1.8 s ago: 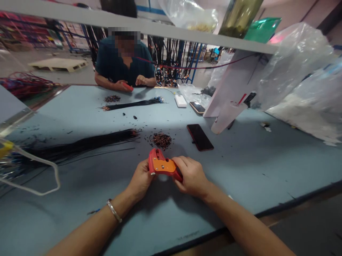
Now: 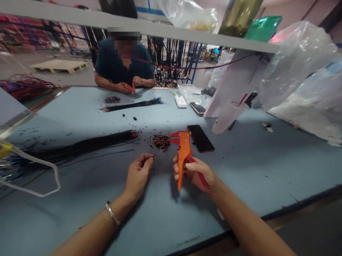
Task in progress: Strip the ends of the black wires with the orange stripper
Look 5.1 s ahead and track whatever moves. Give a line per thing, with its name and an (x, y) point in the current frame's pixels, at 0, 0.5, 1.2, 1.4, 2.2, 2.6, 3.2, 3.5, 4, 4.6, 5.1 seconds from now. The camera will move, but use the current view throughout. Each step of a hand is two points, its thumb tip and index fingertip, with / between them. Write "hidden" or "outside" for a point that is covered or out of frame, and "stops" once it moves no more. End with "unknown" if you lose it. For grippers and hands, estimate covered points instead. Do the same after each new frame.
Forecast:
orange and red wire stripper: (184, 154) (191, 151) (178, 168) stops
right hand: (187, 166)/(177, 162) (192, 158)/(184, 158) (184, 178)/(174, 178) (183, 181)/(173, 180) (181, 183)/(174, 182) (179, 183)/(176, 183) (180, 182)/(179, 183) (179, 183)/(179, 184) (176, 183)/(181, 188) stops

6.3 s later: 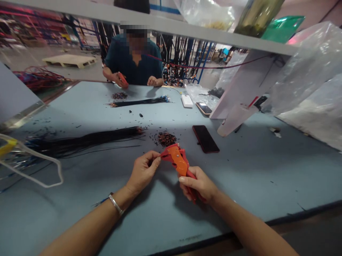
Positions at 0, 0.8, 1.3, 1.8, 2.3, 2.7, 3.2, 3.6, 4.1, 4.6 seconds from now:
orange and red wire stripper: (181, 166) (185, 161) (184, 163) (179, 163) (169, 166) (168, 164) (168, 161) (184, 151) (188, 157) (170, 188)
thin black wire: (128, 183) (126, 181) (125, 183) (128, 183) (127, 186) (127, 187) (125, 187) (128, 179) (120, 181) (130, 147)
left hand: (161, 158)/(161, 162) (159, 157)/(159, 160) (159, 158)/(160, 161) (163, 158)/(162, 161) (170, 165)/(168, 164) (168, 165)/(169, 163) (168, 162)/(167, 163) (159, 154)/(161, 155) (147, 148)/(148, 148) (138, 142)/(139, 143)
right hand: (179, 179)/(186, 188) (187, 173)/(181, 171) (185, 177)/(178, 173) (181, 176)/(178, 164) (176, 175)/(173, 161) (177, 173)/(174, 164) (177, 171)/(175, 167) (179, 165)/(178, 160) (189, 167)/(181, 166) (175, 185)/(165, 196)

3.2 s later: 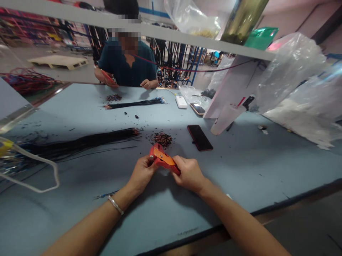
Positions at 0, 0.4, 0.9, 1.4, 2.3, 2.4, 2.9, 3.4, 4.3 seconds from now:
orange and red wire stripper: (165, 160) (179, 149) (184, 155) (168, 185) (176, 168) (178, 165) (182, 159) (182, 156) (180, 160)
thin black wire: (123, 187) (126, 179) (118, 182) (127, 148) (120, 170) (121, 169) (121, 171) (121, 169) (126, 174)
left hand: (165, 160)/(164, 162) (156, 153)/(157, 155) (144, 148)/(145, 148) (135, 143)/(135, 144) (153, 152)/(156, 156) (152, 150)/(154, 153) (153, 151)/(155, 155) (150, 147)/(152, 150) (155, 156)/(156, 157)
right hand: (174, 169)/(172, 166) (176, 163)/(175, 159) (185, 165)/(177, 164) (172, 182)/(163, 193) (179, 166)/(172, 174) (181, 164)/(174, 170) (183, 160)/(175, 163) (184, 157)/(175, 158) (184, 172)/(173, 167)

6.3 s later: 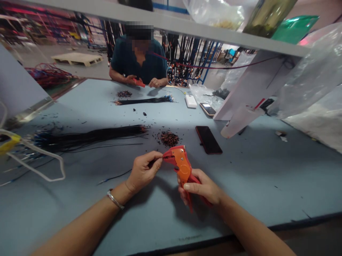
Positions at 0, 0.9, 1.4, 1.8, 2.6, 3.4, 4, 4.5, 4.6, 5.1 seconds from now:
orange and red wire stripper: (184, 171) (184, 169) (194, 157) (187, 158) (168, 162) (170, 159) (199, 148) (196, 145) (199, 145) (189, 149)
thin black wire: (130, 170) (132, 169) (131, 169) (133, 170) (133, 171) (132, 173) (128, 175) (129, 176) (131, 177) (130, 179)
left hand: (161, 159)/(164, 161) (162, 158)/(165, 161) (160, 156)/(161, 159) (164, 158)/(163, 162) (168, 163)/(168, 165) (169, 161)/(161, 169) (152, 147)/(153, 150) (160, 150)/(160, 153) stops
right hand: (183, 187)/(181, 184) (178, 185)/(183, 187) (194, 172)/(188, 165) (184, 177)/(182, 167) (178, 170)/(174, 154) (179, 168)/(178, 164) (194, 153)/(196, 146) (192, 152)/(196, 144) (194, 151)/(197, 144) (190, 158)/(190, 149)

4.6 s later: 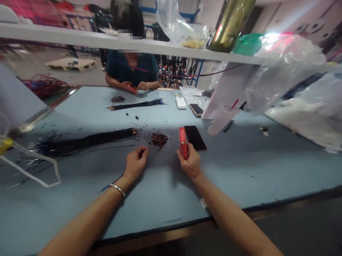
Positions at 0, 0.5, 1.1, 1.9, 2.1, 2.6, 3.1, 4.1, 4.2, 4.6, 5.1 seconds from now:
orange and red wire stripper: (183, 144) (174, 148) (169, 154) (174, 150) (174, 151) (166, 144) (164, 146) (162, 150) (161, 151) (159, 153) (159, 154)
thin black wire: (123, 175) (123, 177) (124, 177) (124, 173) (125, 171) (123, 171) (124, 165) (121, 169) (122, 168) (123, 165) (123, 164)
left hand: (148, 150)/(148, 152) (148, 150)/(148, 154) (147, 151)/(148, 154) (147, 148)/(148, 149) (146, 148)/(149, 149) (146, 148)/(148, 148) (149, 144)/(149, 146) stops
right hand: (179, 149)/(182, 143) (175, 156)/(175, 148) (174, 160)/(172, 152) (174, 157)/(175, 149) (172, 159)/(173, 151) (168, 147)/(160, 146) (168, 145)/(158, 149) (166, 149)/(155, 155) (165, 150)/(155, 157) (163, 152)/(154, 159) (162, 154)/(155, 161)

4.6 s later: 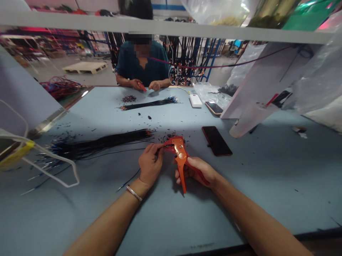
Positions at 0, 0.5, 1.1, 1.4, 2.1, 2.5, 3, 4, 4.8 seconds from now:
orange and red wire stripper: (181, 159) (181, 159) (183, 159) (183, 159) (182, 158) (183, 157) (184, 157) (188, 152) (187, 151)
left hand: (162, 148)/(165, 147) (163, 148)/(165, 149) (162, 149)/(165, 149) (162, 149)/(165, 150) (162, 150)/(166, 148) (162, 149)/(166, 149) (163, 150)/(166, 148) (163, 149)/(165, 150) (167, 152)/(168, 154)
right hand: (187, 157)/(174, 165) (186, 160)/(176, 167) (182, 167)/(179, 169) (182, 167)/(180, 170) (179, 168)/(183, 174) (178, 166)/(185, 174) (181, 166)/(183, 170) (186, 163)/(181, 160) (183, 166)/(180, 161)

